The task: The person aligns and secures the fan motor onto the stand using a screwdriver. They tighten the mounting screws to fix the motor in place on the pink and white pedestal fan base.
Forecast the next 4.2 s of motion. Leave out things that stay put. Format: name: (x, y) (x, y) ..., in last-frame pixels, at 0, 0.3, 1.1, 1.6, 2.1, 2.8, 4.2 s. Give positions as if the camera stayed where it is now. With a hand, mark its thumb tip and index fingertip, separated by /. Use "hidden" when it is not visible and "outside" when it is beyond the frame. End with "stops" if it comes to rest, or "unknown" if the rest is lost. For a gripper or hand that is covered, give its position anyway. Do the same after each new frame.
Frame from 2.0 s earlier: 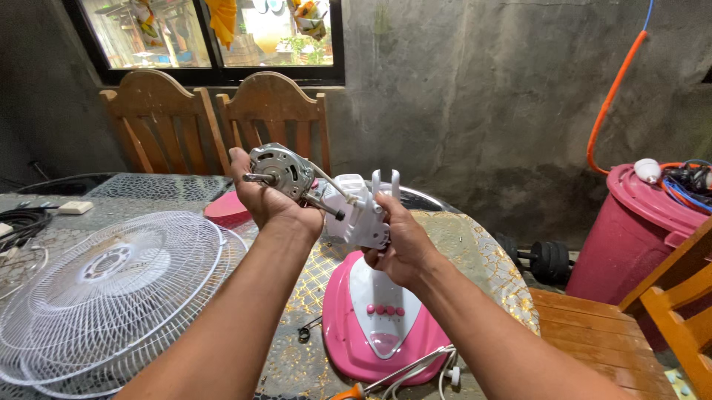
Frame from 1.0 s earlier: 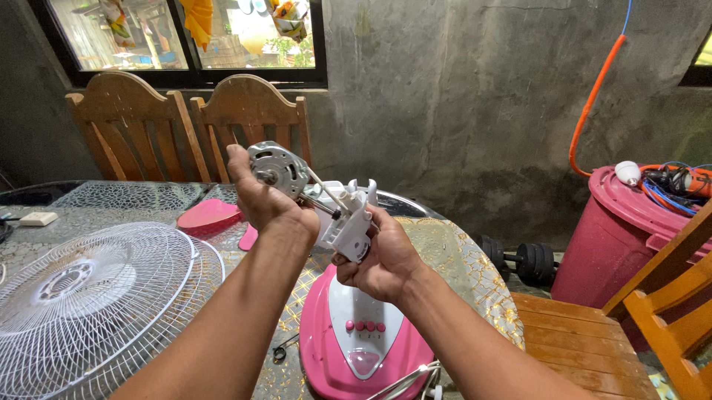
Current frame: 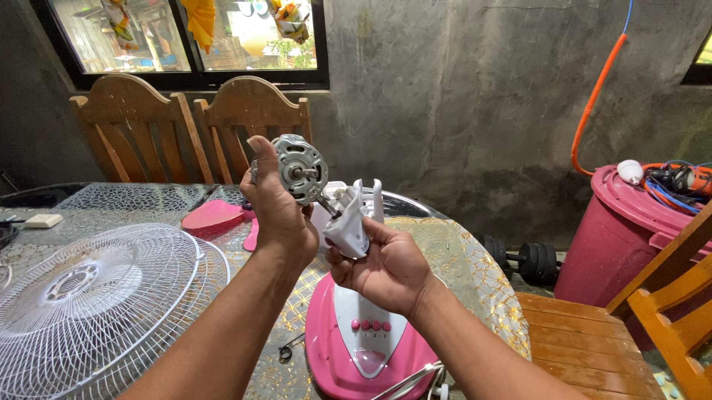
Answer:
silver metal fan motor: (294, 170) (299, 164) (296, 157) (309, 160) (315, 159) (300, 153) (261, 185)
left hand: (255, 143)/(276, 155) (248, 133)/(287, 155) (256, 126)/(300, 125) (261, 128)/(304, 126) (271, 130)/(308, 129) (251, 122)/(302, 115) (211, 171)/(258, 171)
right hand: (366, 222)/(335, 224) (363, 223)/(344, 225) (368, 219)/(343, 223) (363, 226)/(349, 241) (361, 226)/(349, 240) (368, 220)/(350, 225) (370, 223)/(353, 237)

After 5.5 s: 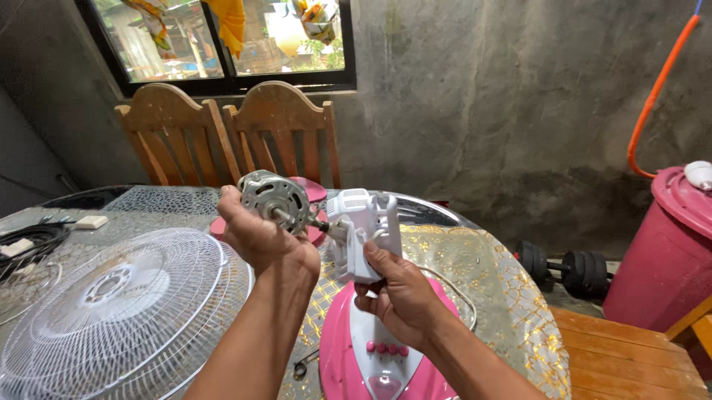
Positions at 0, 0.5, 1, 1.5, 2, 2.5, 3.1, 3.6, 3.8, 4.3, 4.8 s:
silver metal fan motor: (275, 202) (300, 191) (314, 174) (324, 173) (326, 164) (338, 157) (330, 156) (348, 165) (340, 162) (345, 163) (339, 163)
white plastic fan neck bracket: (362, 250) (358, 253) (353, 246) (348, 239) (342, 239) (350, 236) (351, 240) (349, 246) (356, 244) (361, 243) (363, 248)
left hand: (224, 187)/(256, 185) (262, 170)/(293, 168) (265, 131)/(320, 151) (265, 141)/(320, 160) (292, 112)/(326, 139) (309, 105)/(327, 126) (304, 107)/(347, 130) (328, 125)/(344, 130) (318, 122)/(351, 130) (320, 132)/(328, 128) (316, 129)/(350, 131)
right hand: (373, 245)/(360, 256) (372, 243)/(358, 258) (366, 233)/(354, 270) (355, 195)/(364, 199) (367, 193)/(364, 196) (349, 234)/(336, 255) (381, 220)/(353, 265) (374, 193)/(349, 245) (375, 191)/(354, 245) (398, 190)/(358, 234) (384, 196)/(356, 247)

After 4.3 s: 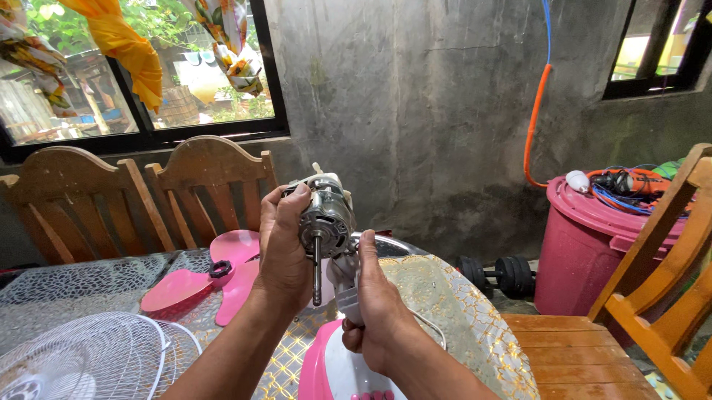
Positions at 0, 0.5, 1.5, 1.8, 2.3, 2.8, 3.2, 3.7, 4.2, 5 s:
silver metal fan motor: (324, 216) (321, 217) (323, 215) (322, 216) (300, 228) (296, 231) (319, 215) (341, 206) (348, 204) (366, 204)
white plastic fan neck bracket: (347, 289) (350, 294) (338, 294) (342, 296) (339, 304) (339, 304) (339, 295) (356, 287) (345, 285) (346, 280)
left hand: (300, 190)/(300, 183) (297, 188)/(327, 185) (299, 187)/(327, 183) (298, 192)/(327, 185) (269, 209)/(304, 196) (263, 214)/(293, 206) (289, 185)/(317, 183) (309, 172)/(329, 180) (319, 172)/(335, 187) (345, 163)/(354, 172)
right hand: (374, 233)/(341, 280) (363, 240)/(342, 293) (339, 263)/(340, 264) (342, 264)/(341, 264) (322, 273)/(338, 266) (328, 258)/(338, 268) (335, 259)/(336, 259) (362, 250)/(357, 246) (358, 252)/(358, 254) (384, 148)/(348, 186)

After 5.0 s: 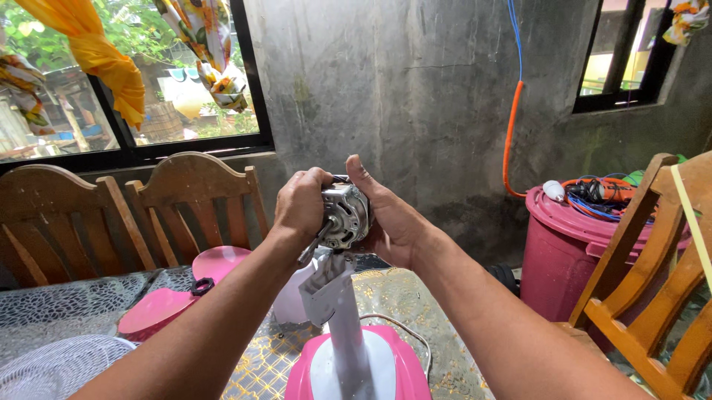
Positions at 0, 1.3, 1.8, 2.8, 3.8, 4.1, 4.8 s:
silver metal fan motor: (344, 213) (337, 217) (335, 214) (338, 204) (321, 195) (316, 197) (299, 211)
white plastic fan neck bracket: (325, 289) (332, 276) (327, 266) (320, 264) (318, 261) (315, 260) (303, 267)
left hand: (322, 174)/(332, 182) (360, 276)/(334, 261) (355, 270)/(315, 246) (348, 271)/(323, 242) (291, 237)/(315, 247) (285, 231)/(323, 242) (331, 256)/(320, 235)
right hand: (359, 159)/(325, 196) (349, 170)/(341, 186) (348, 167)/(345, 183) (350, 154)/(329, 180) (332, 142)/(316, 167) (330, 138)/(314, 164) (316, 156)/(301, 187)

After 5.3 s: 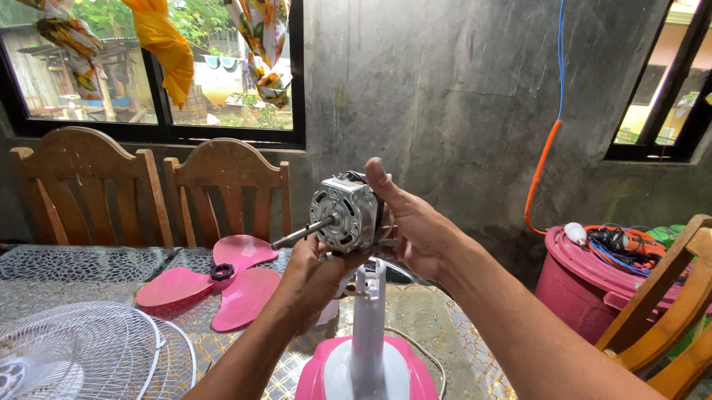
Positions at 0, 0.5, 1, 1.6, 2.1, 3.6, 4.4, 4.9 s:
silver metal fan motor: (347, 212) (331, 198) (324, 198) (324, 203) (322, 204) (352, 211) (386, 209) (390, 214)
white plastic fan neck bracket: (340, 266) (337, 268) (337, 269) (345, 270) (347, 270) (360, 274) (372, 266) (374, 269)
left hand: (368, 251)/(362, 241) (351, 237)/(349, 218) (346, 234)/(351, 219) (343, 242)/(352, 230) (342, 243)/(352, 229) (364, 253)/(335, 200) (395, 278)/(362, 238) (399, 277)/(378, 261)
right hand: (380, 171)/(350, 199) (376, 223)/(360, 223) (367, 216)/(363, 220) (362, 221)/(370, 228) (362, 228)/(368, 227) (364, 232)/(355, 214) (417, 183)/(385, 189) (426, 188)/(390, 190)

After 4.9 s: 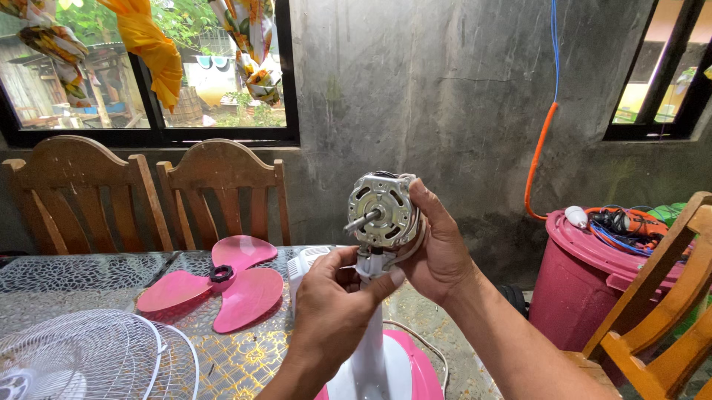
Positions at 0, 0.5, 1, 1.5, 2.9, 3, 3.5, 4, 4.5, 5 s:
silver metal fan motor: (384, 211) (392, 213) (379, 218) (380, 218) (370, 217) stops
white plastic fan neck bracket: (370, 268) (384, 280) (358, 285) (357, 287) (353, 283) (354, 283) (357, 281) (355, 282) (360, 284) (354, 282)
left hand: (396, 275)/(375, 259) (376, 266)/(376, 266) (365, 280)/(365, 280) (387, 291)/(365, 274) (369, 287)/(359, 268) (369, 285)/(362, 265) (370, 279)/(365, 267) (330, 240)/(352, 251) (343, 243)/(364, 249) (338, 243)/(361, 248)
right hand: (420, 182)/(384, 186) (435, 179)/(374, 187) (422, 182)/(358, 193) (425, 182)/(360, 191) (411, 183)/(351, 193) (410, 181)/(352, 192) (417, 177)/(357, 190) (419, 176)/(361, 187) (421, 178)/(356, 190) (417, 175)/(356, 189)

